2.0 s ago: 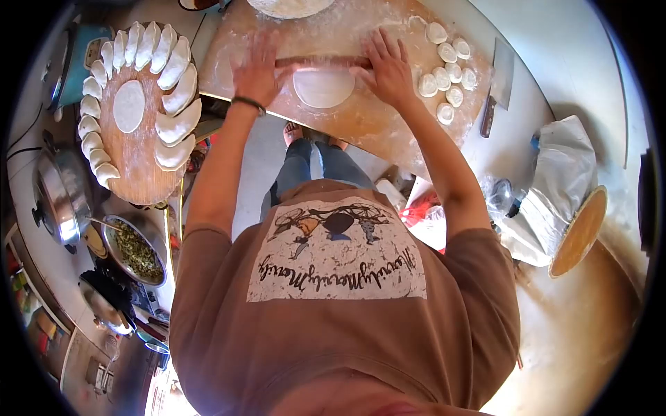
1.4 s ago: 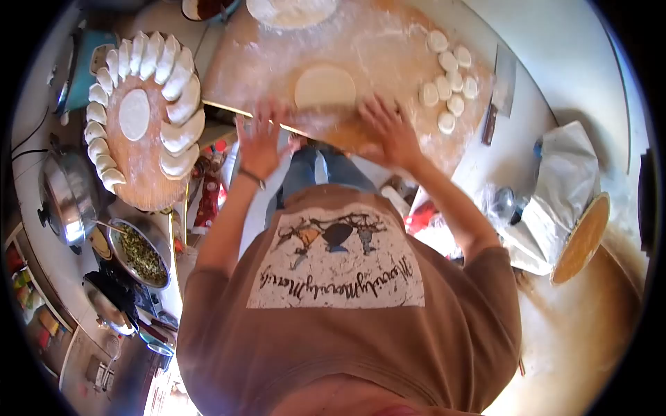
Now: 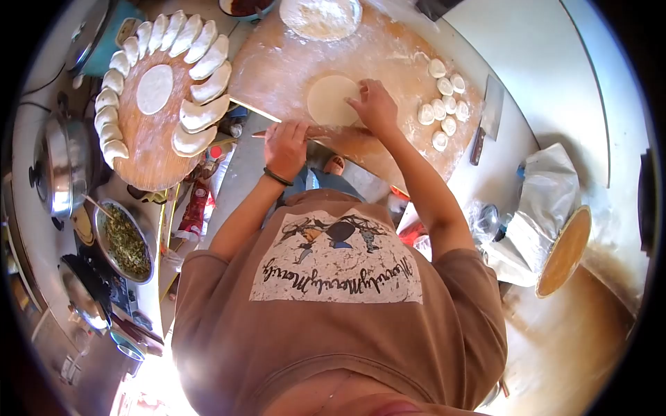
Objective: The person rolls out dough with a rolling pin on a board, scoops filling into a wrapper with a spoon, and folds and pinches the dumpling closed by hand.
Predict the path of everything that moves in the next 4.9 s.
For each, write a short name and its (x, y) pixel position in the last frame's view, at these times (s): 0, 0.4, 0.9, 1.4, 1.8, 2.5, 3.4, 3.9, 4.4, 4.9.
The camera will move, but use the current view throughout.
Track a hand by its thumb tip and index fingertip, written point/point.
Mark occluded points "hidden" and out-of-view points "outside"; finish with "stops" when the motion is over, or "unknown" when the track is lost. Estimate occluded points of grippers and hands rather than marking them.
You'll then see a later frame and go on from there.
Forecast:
tapered wooden rolling pin: (321, 132) (317, 153) (305, 157) (299, 151) (317, 147) (324, 153) (336, 153) stops
round flat dough wrapper: (334, 101) (331, 106) (278, 77) (196, 59) stops
round piece of white dough: (427, 114) (427, 114) (427, 114) (427, 114) (427, 114) (427, 114) (427, 110) (369, 104) (364, 110) (368, 106)
left hand: (305, 140)/(306, 124) (298, 161)/(298, 140) (285, 160)/(289, 145) (279, 156)/(283, 143) (289, 145)/(295, 132) (297, 152)/(305, 138) (306, 152)/(313, 139) stops
right hand: (351, 102)/(364, 89) (340, 98)/(354, 92) (267, 71)/(270, 64) (252, 46)/(254, 40) (411, 62)/(419, 56) (365, 49)/(373, 30) (413, 122)/(422, 110) (375, 108)/(381, 95) (361, 113)/(372, 99) (353, 117)/(349, 96)

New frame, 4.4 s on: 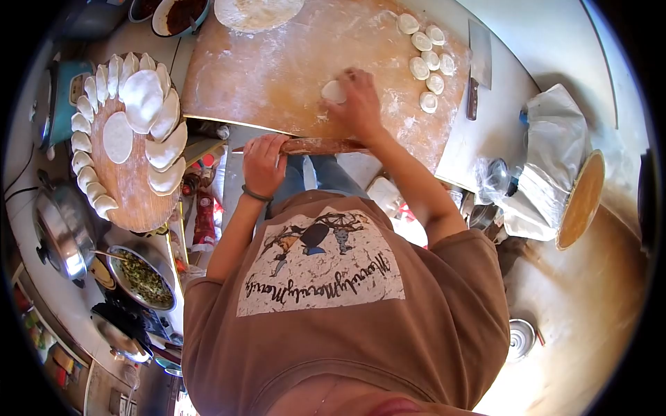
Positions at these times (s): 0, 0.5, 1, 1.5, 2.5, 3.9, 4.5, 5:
tapered wooden rolling pin: (310, 146) (310, 151) (308, 150) (323, 77) (326, 74) (322, 93) (314, 69) (325, 101)
round piece of white dough: (334, 92) (337, 86) (340, 81) (329, 84) (326, 87) (323, 80) stops
left hand: (283, 153)/(286, 137) (282, 158)/(286, 143) (281, 156)/(284, 141) (303, 91)/(299, 62) (294, 97)/(283, 56) (291, 120)/(269, 87) (288, 101)/(269, 62) (302, 132)/(284, 93)
right hand: (331, 97)/(339, 79) (324, 103)/(313, 82) (337, 91)/(332, 77) (358, 91)/(365, 63) (359, 96)/(365, 57) (364, 114)/(367, 74) (348, 82)/(347, 41) (366, 126)/(366, 83)

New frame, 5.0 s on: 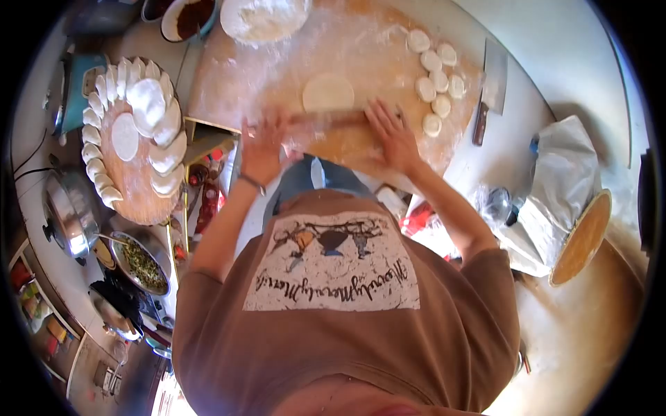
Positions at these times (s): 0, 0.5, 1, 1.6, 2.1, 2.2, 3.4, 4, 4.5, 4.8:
tapered wooden rolling pin: (324, 119) (317, 76) (319, 109) (313, 83) (323, 119) (319, 101) (292, 97) (317, 109) (301, 85) (309, 110)
left hand: (298, 147)/(283, 108) (286, 71)/(258, 43) (293, 142)/(273, 107) (289, 107)/(270, 72) unknown
right hand: (363, 146)/(366, 103) (353, 96)/(356, 58) (364, 131)/(363, 96) (353, 100)/(354, 57) (362, 130)/(364, 92) (356, 119)/(356, 80) (331, 106)/(328, 68) (356, 100)/(361, 69) (339, 85)/(333, 54) (358, 128)/(356, 93)

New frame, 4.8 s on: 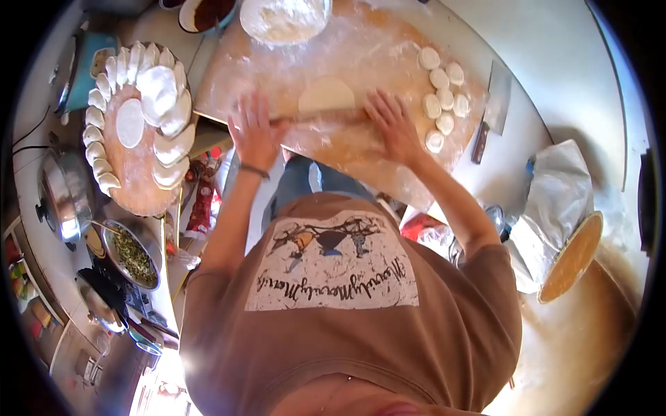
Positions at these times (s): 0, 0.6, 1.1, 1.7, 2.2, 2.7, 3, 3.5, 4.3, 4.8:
tapered wooden rolling pin: (318, 116) (318, 93) (320, 120) (329, 165) (321, 172) (321, 166) (321, 162) (316, 156) (319, 159) (322, 158)
round piece of white dough: (327, 101) (325, 101) (327, 105) (322, 107) (240, 134) (165, 157) stops
left hand: (286, 121)/(263, 94) (281, 92)/(266, 61) (280, 133)/(277, 107) (297, 170)/(297, 157) (291, 168)/(293, 156) (292, 165)/(295, 160) (287, 153)/(291, 141) (278, 151)/(280, 139) stops
right hand: (365, 138)/(366, 104) (357, 107)/(357, 70) (353, 141)/(352, 114) (330, 107)/(344, 89) (223, 125)/(223, 113) (196, 133)/(199, 121) (329, 38)/(338, 29) (331, 61)/(329, 56) (343, 52)/(347, 37) (416, 60)/(425, 46)

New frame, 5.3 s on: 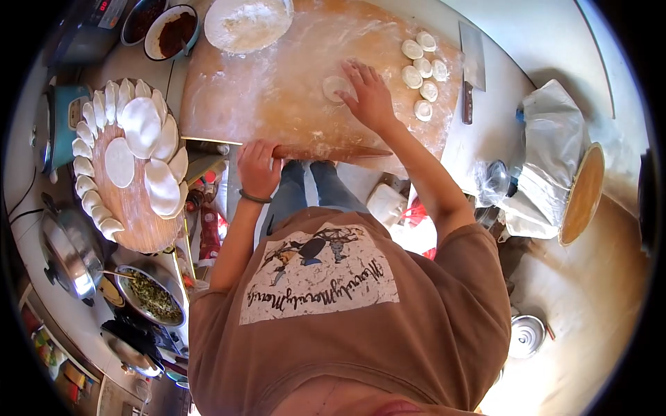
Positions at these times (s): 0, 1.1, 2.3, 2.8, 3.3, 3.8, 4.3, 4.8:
tapered wooden rolling pin: (317, 152) (318, 157) (321, 87) (323, 116) (320, 82) (324, 121) (314, 82) (321, 121)
round piece of white dough: (336, 89) (348, 87) (324, 101) stops
left hand: (277, 157)/(278, 144) (279, 160)/(280, 146) (292, 103)/(278, 68) (296, 138)/(278, 98) (295, 106)/(275, 67) (296, 149)/(280, 115) (284, 96)/(255, 65) (297, 157)/(277, 120)
right hand: (340, 92)/(343, 66) (350, 92)/(355, 77) (353, 104)/(358, 64) (360, 131)/(361, 90) (356, 104)/(360, 65) (367, 155)/(368, 115) (355, 102)/(357, 66) (363, 128)/(361, 92)

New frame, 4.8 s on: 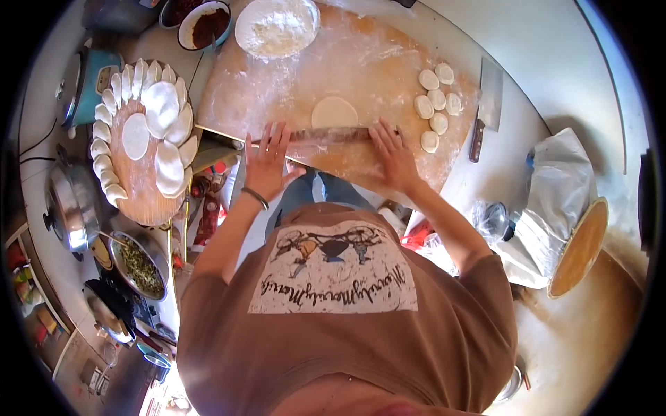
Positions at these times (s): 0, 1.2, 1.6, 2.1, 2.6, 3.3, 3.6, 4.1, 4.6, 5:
tapered wooden rolling pin: (328, 136) (335, 101) (334, 111) (326, 128) (327, 107) (312, 107) (321, 129) (265, 97) (314, 122) (314, 114)
left hand: (299, 166)/(286, 128) (310, 114)/(295, 75) (305, 133)/(296, 92) (293, 154)/(282, 118) (303, 129)/(286, 91) (279, 125)/(269, 98) (293, 137)/(288, 121) (239, 142)/(224, 133) (282, 151)/(272, 130) (282, 118)/(253, 95)
right hand: (367, 149)/(371, 114) (364, 114)/(373, 76) (369, 125)/(375, 91) (366, 150)/(366, 118) (364, 125)/(366, 88) (345, 124)/(346, 86) (365, 148)/(365, 112) (311, 162)/(307, 119) (353, 130)/(357, 95) (351, 118)/(352, 87)

